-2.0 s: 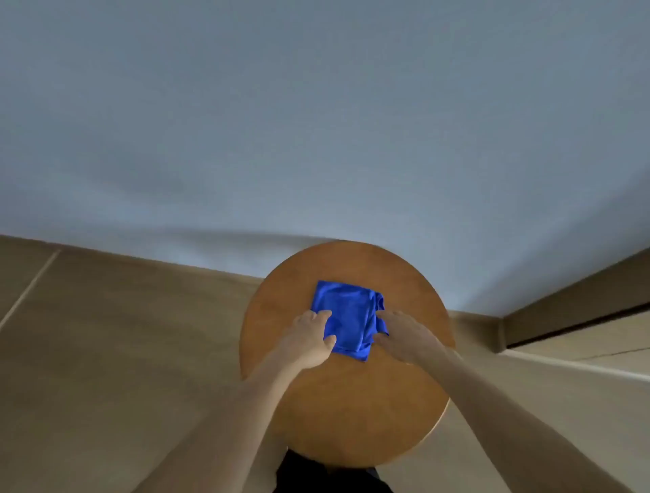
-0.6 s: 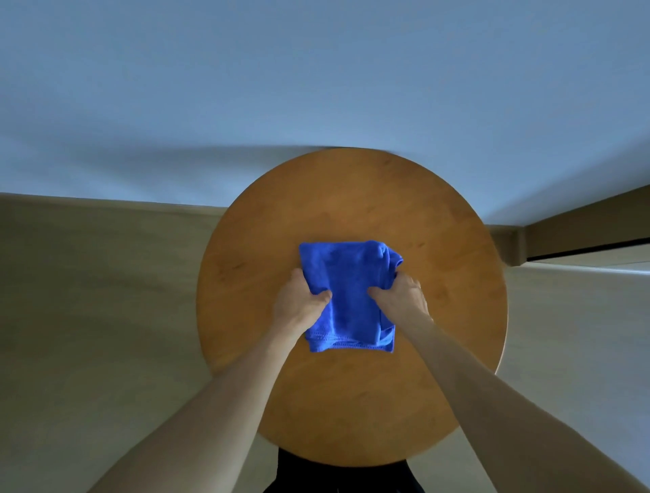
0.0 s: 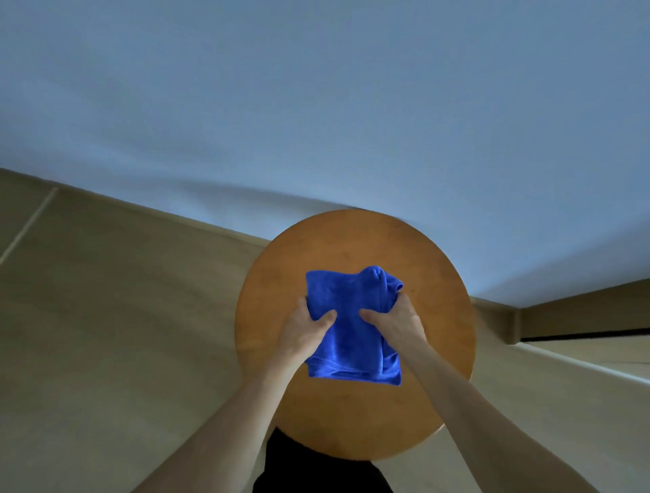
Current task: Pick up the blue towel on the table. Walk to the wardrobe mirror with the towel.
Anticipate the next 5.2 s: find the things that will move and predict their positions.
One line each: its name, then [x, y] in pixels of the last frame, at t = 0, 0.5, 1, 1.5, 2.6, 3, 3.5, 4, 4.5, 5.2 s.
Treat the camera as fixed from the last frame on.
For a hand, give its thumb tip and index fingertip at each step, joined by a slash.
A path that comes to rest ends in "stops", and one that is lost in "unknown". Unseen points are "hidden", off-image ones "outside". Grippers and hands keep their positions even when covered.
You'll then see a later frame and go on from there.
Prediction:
blue towel: [352, 326] [259, 334] [8, 420] outside outside outside outside outside outside outside
left hand: [335, 310]/[321, 303] [222, 330]/[217, 324] outside outside outside outside outside outside outside outside
right hand: [362, 311]/[383, 302] [272, 311]/[285, 286] [1, 393]/[33, 355] outside outside outside outside outside outside outside

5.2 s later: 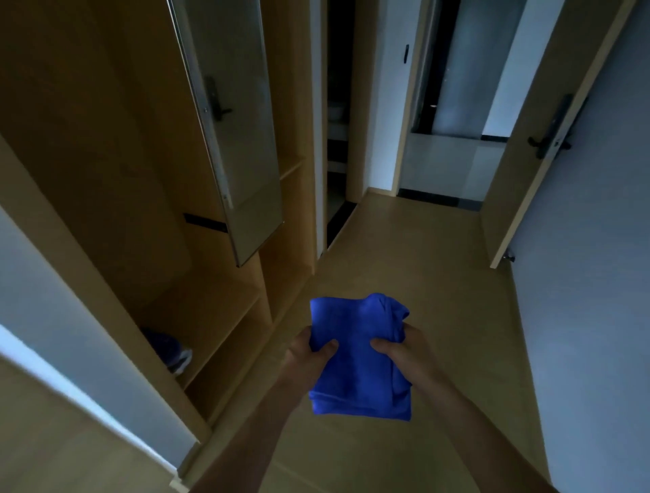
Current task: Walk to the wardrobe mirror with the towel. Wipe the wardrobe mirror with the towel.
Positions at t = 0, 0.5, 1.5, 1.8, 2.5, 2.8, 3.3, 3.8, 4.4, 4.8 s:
blue towel: [359, 357] [378, 293] [322, 217] [316, 196] [297, 180] [285, 172] [282, 149] [281, 114] [277, 94] [271, 96]
left hand: [332, 336]/[325, 332] [358, 281]/[353, 277] [306, 211]/[302, 212] [299, 193]/[297, 193] [281, 172]/[277, 177] [270, 166]/[266, 168] [270, 139]/[262, 150] [268, 119]/[260, 113] [279, 83]/[261, 82] [270, 84]/[263, 82]
right hand: [373, 342]/[373, 337] [389, 282]/[389, 279] [327, 206]/[330, 207] [320, 187]/[324, 185] [295, 171]/[295, 172] [283, 163]/[284, 162] [280, 142]/[279, 139] [281, 104]/[275, 101] [274, 89]/[259, 85] [263, 94]/[253, 95]

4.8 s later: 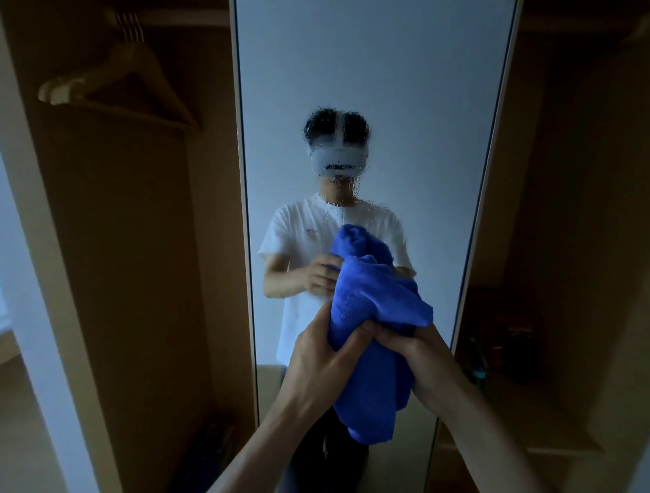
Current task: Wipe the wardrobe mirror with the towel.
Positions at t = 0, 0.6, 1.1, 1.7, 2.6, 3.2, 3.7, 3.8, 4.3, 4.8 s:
blue towel: [378, 337] [388, 325] [390, 309] [347, 187] [291, 3] [296, 78] [303, 11] [302, 10] [323, 73] [354, 33]
left hand: [366, 320]/[365, 308] [401, 327]/[367, 289] [400, 296]/[367, 266] [308, 172]/[302, 170] [262, 55]/[242, 17] [251, 112]/[241, 51] [233, 88]/[229, 36] [238, 91]/[227, 35] [260, 112]/[229, 56] [281, 98]/[232, 55]
right hand: [367, 325]/[360, 315] [388, 277]/[379, 278] [382, 253]/[378, 245] [326, 153]/[332, 151] [259, 2]/outside [274, 104]/[253, 59] [269, 4]/outside outside [296, 83]/[275, 41] [330, 26]/outside

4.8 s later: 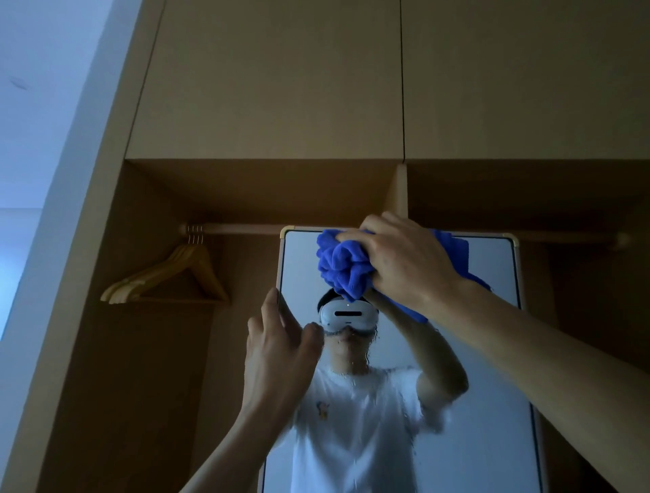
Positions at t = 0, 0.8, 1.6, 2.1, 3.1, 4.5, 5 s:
blue towel: [382, 269] [404, 282] [398, 296] [412, 295] [455, 280] [481, 327] [502, 296]
left hand: [317, 323]/[276, 281] [326, 325]/[280, 288] [322, 324]/[285, 292] [321, 320]/[283, 292] [334, 313]/[292, 278] [400, 274]/[390, 240] [391, 267]/[387, 236]
right hand: [361, 263]/[343, 244] [385, 278]/[378, 263] [379, 292]/[365, 276] [393, 298]/[383, 277] [436, 273]/[425, 254] [463, 317]/[457, 305] [487, 270]/[495, 257]

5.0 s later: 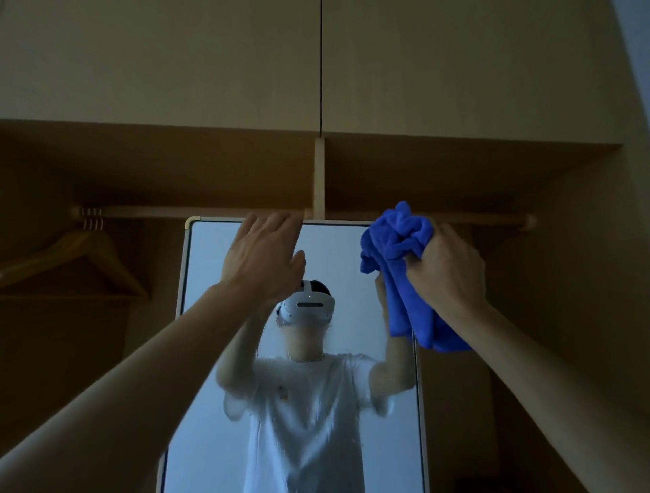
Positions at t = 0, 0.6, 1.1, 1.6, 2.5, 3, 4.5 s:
blue towel: [411, 274] [381, 281] [275, 276] [199, 282] [364, 276] [388, 279] [231, 323]
left hand: [302, 248]/[300, 214] [228, 239]/[227, 214] [183, 241]/[192, 220] [166, 265]/[189, 274] [211, 276]/[183, 255] [203, 275]/[179, 253] [130, 329]/[187, 339]
right hand: [397, 247]/[405, 234] [373, 251]/[387, 239] [263, 247]/[281, 227] [187, 243]/[210, 228] [354, 247]/[369, 231] [383, 246]/[398, 237] [211, 321]/[201, 307]

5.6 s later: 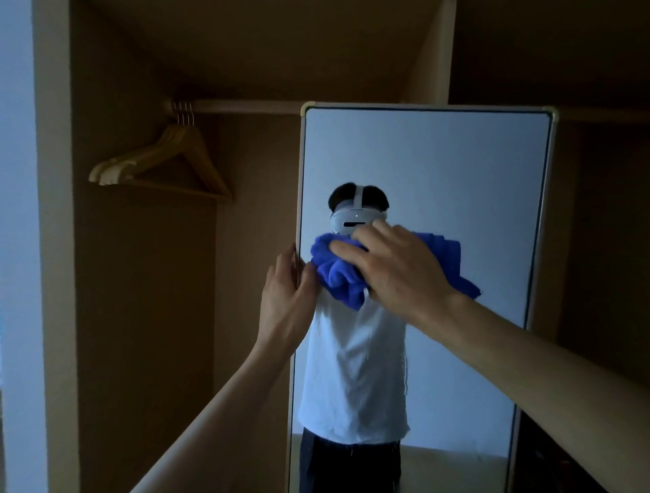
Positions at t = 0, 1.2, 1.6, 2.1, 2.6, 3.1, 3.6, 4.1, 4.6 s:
blue towel: [378, 268] [429, 266] [467, 198] [476, 277] [512, 209] [522, 256] [526, 250] [525, 247] [520, 246]
left hand: [309, 263]/[311, 257] [351, 260]/[300, 237] [353, 259]/[298, 227] [350, 264]/[298, 232] [350, 264]/[300, 232] [344, 265]/[297, 234] [348, 267]/[301, 236] [334, 265]/[293, 240] [322, 260]/[298, 238]
right hand: [367, 264]/[348, 246] [415, 267]/[399, 252] [445, 198]/[437, 178] [458, 273]/[439, 257] [495, 212]/[484, 188] [500, 255]/[485, 234] [511, 247]/[514, 212] [540, 220]/[548, 205] [538, 214]/[531, 209]

